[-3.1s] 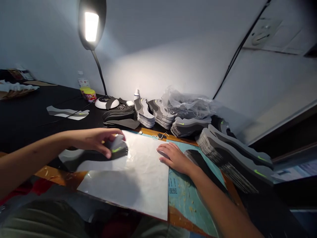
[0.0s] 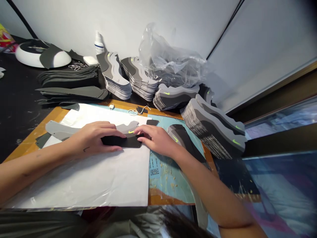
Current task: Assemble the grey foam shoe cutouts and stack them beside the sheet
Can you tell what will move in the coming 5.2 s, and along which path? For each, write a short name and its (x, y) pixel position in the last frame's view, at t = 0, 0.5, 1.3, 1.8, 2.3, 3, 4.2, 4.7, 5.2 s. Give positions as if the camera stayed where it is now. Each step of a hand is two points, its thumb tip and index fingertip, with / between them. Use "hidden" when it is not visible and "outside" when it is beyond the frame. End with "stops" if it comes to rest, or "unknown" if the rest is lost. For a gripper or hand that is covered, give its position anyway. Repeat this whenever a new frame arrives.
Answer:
left hand: (120, 146)/(124, 137) (120, 146)/(124, 138) (119, 146)/(124, 138) (117, 146)/(124, 139) (115, 146)/(123, 136) (114, 144)/(123, 140) (114, 146)/(124, 144) (114, 147)/(122, 143) (114, 143)/(123, 142)
right hand: (139, 138)/(134, 135) (138, 138)/(134, 136) (138, 139)/(135, 136) (137, 140)/(135, 138) (136, 142)/(134, 139) (136, 143)/(135, 140) (138, 137)/(138, 139) (140, 130)/(142, 131) (131, 148)/(137, 144)

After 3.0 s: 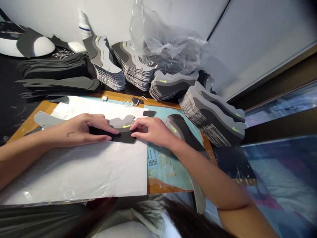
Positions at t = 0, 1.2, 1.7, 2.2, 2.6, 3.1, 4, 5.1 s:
black foam strip: (98, 134) (97, 134) (97, 134) (96, 135) (92, 137) (90, 139) (89, 147) (88, 146)
left hand: (109, 137)/(119, 133) (109, 140)/(120, 136) (109, 140)/(119, 136) (109, 136)/(119, 135) (108, 131)/(120, 122) (111, 129)/(118, 124) (109, 140)/(121, 131) (98, 140)/(101, 139)
right hand: (133, 135)/(131, 132) (134, 129)/(135, 131) (136, 122)/(138, 123) (127, 140)/(134, 137) (126, 136)/(124, 134) (127, 136)/(123, 134) (124, 135)/(125, 136) (116, 147)/(126, 144)

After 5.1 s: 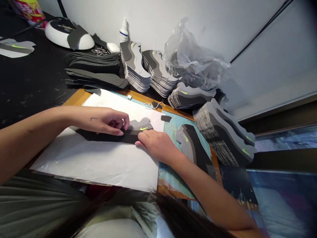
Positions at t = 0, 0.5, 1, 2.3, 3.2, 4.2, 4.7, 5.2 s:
left hand: (123, 132)/(123, 132) (123, 135)/(118, 132) (111, 131)/(113, 132) (110, 133)/(111, 132) (83, 156)/(103, 140) (121, 139)/(135, 117) (132, 127)/(142, 119) (130, 131)/(143, 136)
right hand: (135, 143)/(141, 141) (136, 143)/(132, 140) (130, 177)/(122, 139) (129, 175)/(122, 139) (129, 173)/(122, 139) (151, 127)/(144, 113) (145, 141)/(143, 133) (144, 141)/(145, 136)

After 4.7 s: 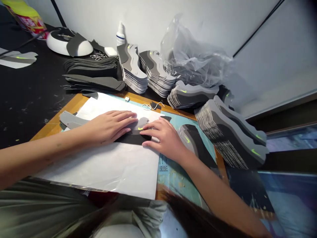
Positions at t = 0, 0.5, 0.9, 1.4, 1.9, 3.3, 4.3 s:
grey wavy foam shoe cutout with green logo: (106, 127) (106, 127) (106, 127) (110, 130) (136, 112) (130, 105) (130, 99)
black foam strip: (113, 138) (113, 138) (113, 138) (115, 140) (135, 122) (131, 114) hidden
left hand: (129, 130)/(139, 121) (127, 134)/(141, 138) (128, 137)/(142, 140) (124, 132)/(141, 129) (116, 108)/(117, 94) (102, 91)/(100, 81) (95, 87)/(91, 102)
right hand: (143, 144)/(141, 135) (142, 143)/(143, 138) (145, 135)/(148, 137) (146, 133)/(148, 122) (161, 118)/(170, 114) (165, 110)/(170, 108) (175, 100)/(170, 115)

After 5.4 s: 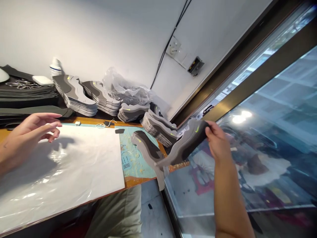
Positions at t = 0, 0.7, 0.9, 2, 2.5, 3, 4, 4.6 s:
grey wavy foam shoe cutout with green logo: (183, 145) (151, 156) (152, 152) (150, 143) stops
black foam strip: (187, 151) (154, 153) (155, 149) (153, 141) stops
grey wavy foam shoe cutout with green logo: hidden hidden hidden hidden outside outside (63, 156) (61, 155)
left hand: (60, 125)/(60, 119) (65, 128)/(62, 124) (63, 128)/(62, 124) outside unknown
right hand: (201, 127)/(198, 124) (142, 161)/(151, 142) (145, 155)/(150, 140) (101, 146)/(96, 147) (102, 145)/(97, 146) (103, 144)/(98, 145) (102, 144)/(97, 143) (103, 145)/(97, 148)

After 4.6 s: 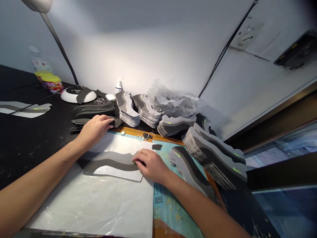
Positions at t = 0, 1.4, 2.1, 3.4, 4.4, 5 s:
black foam strip: (97, 122) (116, 165) (116, 165) (110, 169) stops
left hand: (113, 124)/(115, 122) (138, 171)/(140, 159) (132, 167)/(137, 160) (123, 173)/(133, 167) (125, 171)/(135, 167) (127, 170)/(135, 166)
right hand: (138, 161)/(132, 163) (143, 157)/(137, 154) (140, 161)/(143, 158) (137, 167)/(139, 164) (142, 161)/(141, 161) (144, 155)/(142, 155)

